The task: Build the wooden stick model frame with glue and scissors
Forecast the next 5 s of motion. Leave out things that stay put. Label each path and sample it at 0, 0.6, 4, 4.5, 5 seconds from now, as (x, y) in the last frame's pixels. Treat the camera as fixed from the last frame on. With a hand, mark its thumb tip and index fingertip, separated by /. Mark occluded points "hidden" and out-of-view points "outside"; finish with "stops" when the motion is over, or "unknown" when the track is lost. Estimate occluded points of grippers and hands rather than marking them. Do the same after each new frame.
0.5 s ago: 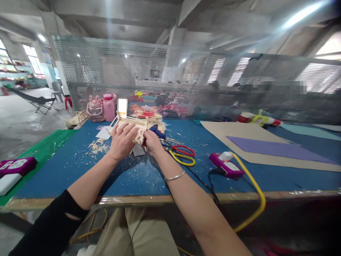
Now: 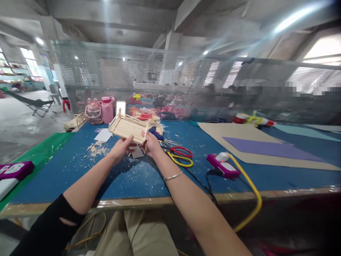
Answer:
wooden stick model frame: (129, 129) (118, 127) (114, 118) (110, 123) (108, 122)
scissors with red and yellow handles: (176, 154) (174, 153) (147, 139) (142, 143) (141, 144)
left hand: (133, 135)/(136, 137) (120, 128)/(124, 127) (129, 118)/(129, 122) (129, 125)/(128, 130) (124, 122)/(124, 126)
right hand: (140, 130)/(139, 131) (149, 137)/(155, 140) (137, 140)/(139, 135) (133, 144)/(132, 141) (132, 146)/(132, 145)

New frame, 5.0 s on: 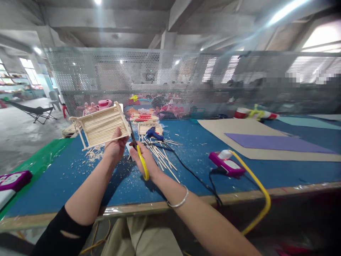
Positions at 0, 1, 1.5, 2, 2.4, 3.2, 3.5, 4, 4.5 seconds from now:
wooden stick model frame: (103, 127) (107, 126) (107, 127) (109, 129) (108, 127) (110, 127) (108, 127) (120, 130) (112, 128)
scissors with red and yellow handles: (137, 147) (138, 146) (140, 146) (141, 146) (139, 144) (142, 146) (142, 145) (146, 143) (140, 144)
left hand: (120, 125)/(121, 129) (124, 129)/(127, 129) (127, 131)/(130, 132) (130, 133)/(133, 134) (126, 128)/(132, 132) (128, 130)/(133, 132) (127, 129)/(131, 131) (135, 135)/(140, 137) (128, 131)/(132, 131)
right hand: (129, 150)/(129, 148) (126, 152)/(133, 138) (126, 152)/(135, 136) (127, 150)/(136, 135) (125, 153)/(136, 135) (129, 152)/(136, 138) (131, 149)/(135, 138) (138, 149)/(141, 134) (139, 150)/(138, 135)

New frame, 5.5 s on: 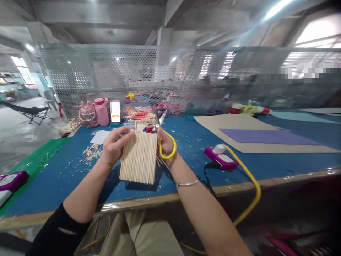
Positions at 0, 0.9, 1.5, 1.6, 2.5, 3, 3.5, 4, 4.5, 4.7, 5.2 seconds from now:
wooden stick model frame: (139, 156) (136, 156) (133, 150) (131, 150) (131, 151) (133, 149) (126, 147) (129, 150) stops
scissors with red and yellow handles: hidden (154, 135) (152, 133) (146, 134) (152, 135) (155, 135) (159, 127) (144, 140) (141, 142) stops
left hand: (127, 138)/(133, 133) (135, 131)/(136, 136) (127, 140)/(125, 139) (127, 142)/(126, 140) (128, 141)/(131, 143) (110, 128)/(111, 126) (121, 140)/(120, 139) (126, 147)/(126, 144) (128, 150)/(128, 145) stops

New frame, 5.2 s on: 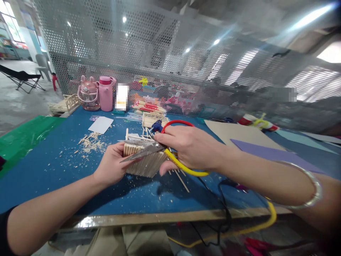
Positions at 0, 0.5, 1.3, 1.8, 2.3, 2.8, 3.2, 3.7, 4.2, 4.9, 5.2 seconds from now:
scissors with red and yellow handles: (163, 147) (161, 148) (163, 147) (166, 136) (159, 146) (159, 148) (159, 146) (164, 146) (160, 146) stops
right hand: (158, 174)/(159, 144) (155, 179)/(161, 146) (155, 172)/(162, 146) (163, 169)/(155, 133) (158, 175)/(154, 138) (154, 178)/(155, 142) (154, 174)/(159, 145) (157, 164)/(164, 145) (151, 172)/(159, 145) (150, 174)/(157, 144) (151, 163)/(159, 144)

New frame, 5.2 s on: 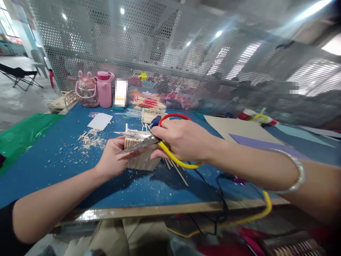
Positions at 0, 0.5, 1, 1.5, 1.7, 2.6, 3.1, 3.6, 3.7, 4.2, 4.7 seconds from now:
scissors with red and yellow handles: (158, 140) (156, 139) (158, 140) (176, 120) (181, 129) (174, 141) stops
left hand: (147, 151)/(146, 146) (148, 153)/(145, 146) (145, 148)/(145, 141) (144, 149)/(141, 144) (143, 151)/(141, 145) (152, 139)/(152, 136) (149, 119)/(149, 122) (153, 126)/(151, 130) (158, 125)/(155, 137) (172, 130)/(171, 132) (170, 124)/(175, 126)
right hand: (150, 157)/(159, 138) (147, 166)/(155, 136) (148, 157)/(158, 139) (169, 117)/(165, 127) (169, 122)/(175, 130) (157, 149)/(165, 136) (157, 150)/(165, 136) (159, 151)/(164, 135) stops

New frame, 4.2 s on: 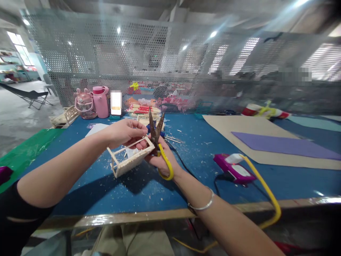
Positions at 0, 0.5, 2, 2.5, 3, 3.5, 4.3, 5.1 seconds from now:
wooden stick model frame: (131, 156) (131, 157) (131, 150) (130, 160) (128, 160) (128, 159) (125, 164) (125, 148)
scissors with red and yellow handles: (158, 144) (157, 144) (149, 148) (143, 156) (144, 152) (136, 154) (112, 160) (147, 129)
left hand: (152, 134)/(151, 136) (150, 129)/(157, 130) (133, 156)/(139, 156) (135, 166)/(142, 169) (134, 164)/(138, 165) (132, 163)/(138, 164) (137, 167)/(140, 164) (124, 151)/(127, 140)
right hand: (141, 155)/(148, 138) (141, 154)/(148, 138) (143, 166)/(144, 141) (136, 167)/(143, 146) (136, 165)/(145, 146) (130, 182)/(130, 143) (102, 181)/(106, 144) (139, 143)/(139, 126)

